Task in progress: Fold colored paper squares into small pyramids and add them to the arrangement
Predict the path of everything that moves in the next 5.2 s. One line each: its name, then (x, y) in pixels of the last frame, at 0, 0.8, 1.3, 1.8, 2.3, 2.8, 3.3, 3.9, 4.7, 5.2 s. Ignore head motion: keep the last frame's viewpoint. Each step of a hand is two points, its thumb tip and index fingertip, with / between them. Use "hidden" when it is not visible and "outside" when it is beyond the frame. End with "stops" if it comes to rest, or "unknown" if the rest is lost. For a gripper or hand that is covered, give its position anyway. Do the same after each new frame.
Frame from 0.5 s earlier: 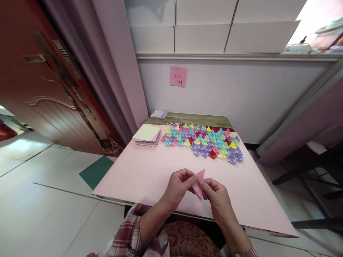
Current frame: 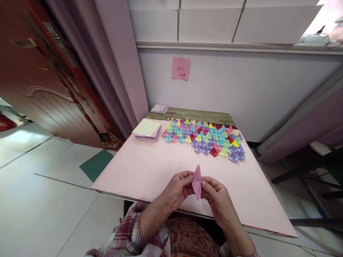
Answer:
pink origami paper pyramid: (197, 183) (194, 186) (192, 182) (191, 186) (194, 187) (196, 187) (196, 188) (197, 185) (197, 187) (199, 193)
left hand: (196, 175)/(198, 178) (195, 177)/(194, 179) (195, 182)/(196, 175) (192, 182)/(196, 174) (197, 193)/(200, 177) (196, 188)/(197, 184) (197, 189)/(198, 188) (197, 184)/(195, 169) (194, 181)/(198, 176) (200, 191)/(197, 179)
right hand: (202, 182)/(198, 181) (194, 183)/(195, 186) (197, 184)/(195, 183) (197, 187)/(193, 181) (200, 189)/(199, 187) (201, 189)/(201, 185) (200, 191)/(200, 189) (202, 186)/(201, 188) (200, 183)/(205, 177) (200, 183)/(200, 187)

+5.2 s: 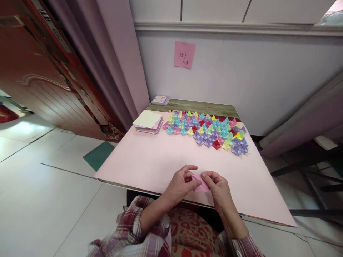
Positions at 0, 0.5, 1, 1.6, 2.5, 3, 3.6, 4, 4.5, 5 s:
pink origami paper pyramid: (201, 183) (202, 185) (200, 184) (196, 178) (196, 181) (196, 177) (193, 174) (197, 176) (199, 180) (199, 180)
left hand: (201, 182)/(199, 170) (201, 184)/(202, 175) (204, 190)/(203, 181) (200, 182)/(199, 175) (197, 174)/(198, 183) (201, 179)/(195, 186) (197, 176)/(198, 177) (200, 179)/(199, 181) (200, 180)/(202, 180) (197, 182)/(197, 182)
right hand: (202, 175)/(202, 179) (202, 174)/(200, 174) (199, 176)/(198, 176) (199, 182)/(197, 179) (199, 178)/(199, 182) (200, 178)/(200, 182) (205, 182)/(198, 173) (201, 180)/(200, 179) (201, 180)/(201, 185) (203, 181)/(203, 184)

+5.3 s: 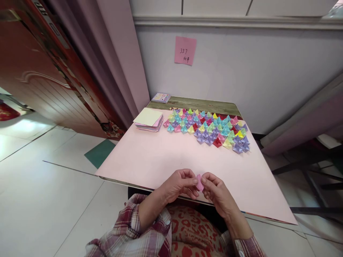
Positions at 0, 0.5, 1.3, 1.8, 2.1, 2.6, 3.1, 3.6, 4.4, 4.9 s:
pink origami paper pyramid: (199, 183) (197, 176) (200, 177) (202, 178) (201, 175) (197, 175) (197, 177) (196, 181) (193, 155) (192, 155)
left hand: (200, 181)/(196, 182) (201, 176)/(199, 179) (200, 180)/(202, 186) (203, 180)/(205, 184) (202, 178)/(202, 183) (202, 178)/(199, 177) (202, 179)/(200, 183) (198, 179)/(197, 187) (180, 162)/(182, 162) (185, 159)/(189, 155)
right hand: (202, 178)/(203, 183) (198, 177)/(197, 176) (203, 183)/(199, 180) (202, 183)/(201, 173) (202, 181)/(200, 170) (201, 179)/(197, 176) (200, 179)/(198, 183) (198, 181)/(196, 185) (209, 169)/(208, 169) (196, 156)/(198, 155)

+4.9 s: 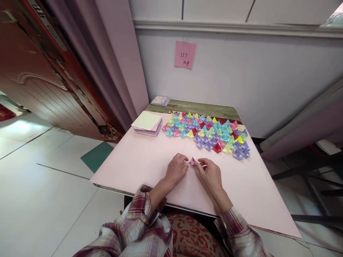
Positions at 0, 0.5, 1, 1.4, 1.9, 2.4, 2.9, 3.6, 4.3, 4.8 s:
pink origami paper pyramid: (192, 162) (195, 161) (194, 159) (195, 160) (195, 162) (194, 162) (195, 163) (197, 158) (194, 158) (191, 143)
left hand: (185, 166)/(189, 162) (189, 160)/(191, 158) (193, 159)/(194, 161) (188, 158)/(191, 157) (190, 161)/(195, 164) (192, 160)/(192, 162) (191, 161)/(193, 162) (193, 158)/(194, 161) (191, 158)/(192, 161) (171, 154)/(175, 151)
right hand: (197, 163)/(198, 162) (201, 157)/(200, 159) (198, 159)/(197, 161) (203, 159)/(202, 158) (200, 162)/(195, 161) (197, 159)/(198, 165) (200, 162)/(196, 163) (199, 160)/(197, 163) (196, 159)/(194, 161) (195, 145)/(195, 147)

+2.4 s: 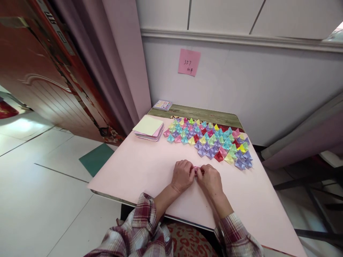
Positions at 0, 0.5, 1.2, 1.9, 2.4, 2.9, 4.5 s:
pink origami paper pyramid: (196, 171) (196, 171) (199, 165) (196, 164) (192, 148) hidden (192, 145)
left hand: (193, 169)/(193, 171) (193, 169)/(195, 170) (194, 166)/(196, 169) (193, 166)/(194, 169) (172, 161)/(176, 158) (170, 165)/(174, 163) (153, 133)/(151, 129)
right hand: (199, 168)/(200, 174) (201, 171)/(198, 171) (200, 169)/(198, 171) (198, 168)/(196, 169) (197, 152)/(196, 155) unknown

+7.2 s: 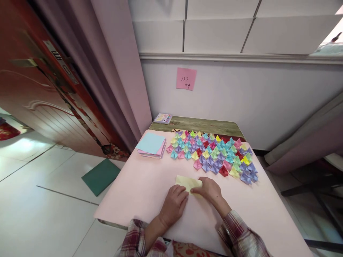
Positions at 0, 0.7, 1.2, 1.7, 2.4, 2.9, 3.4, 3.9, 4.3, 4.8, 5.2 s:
pale yellow paper square: (189, 184) (190, 173) (193, 176) (196, 176) (195, 171) (204, 182) (202, 185) (208, 186) (205, 185) (200, 184) (202, 182)
left hand: (186, 198)/(191, 195) (193, 175)/(194, 173) (196, 175)/(196, 176) (199, 177)/(199, 179) (204, 182)/(205, 181) (204, 186)/(202, 185) (200, 183)/(197, 179) (208, 188)/(207, 176) (203, 186)/(202, 180) (198, 179)/(195, 182) (195, 177)/(194, 177)
right hand: (194, 190)/(198, 184) (200, 179)/(206, 164) (210, 187)/(204, 177) (213, 184)/(209, 180) (208, 183)/(210, 187) (204, 185)/(202, 186) (209, 183)/(210, 171) (211, 187)/(210, 172) (212, 185)/(211, 175) (209, 178)/(206, 175) (198, 180)/(205, 189)

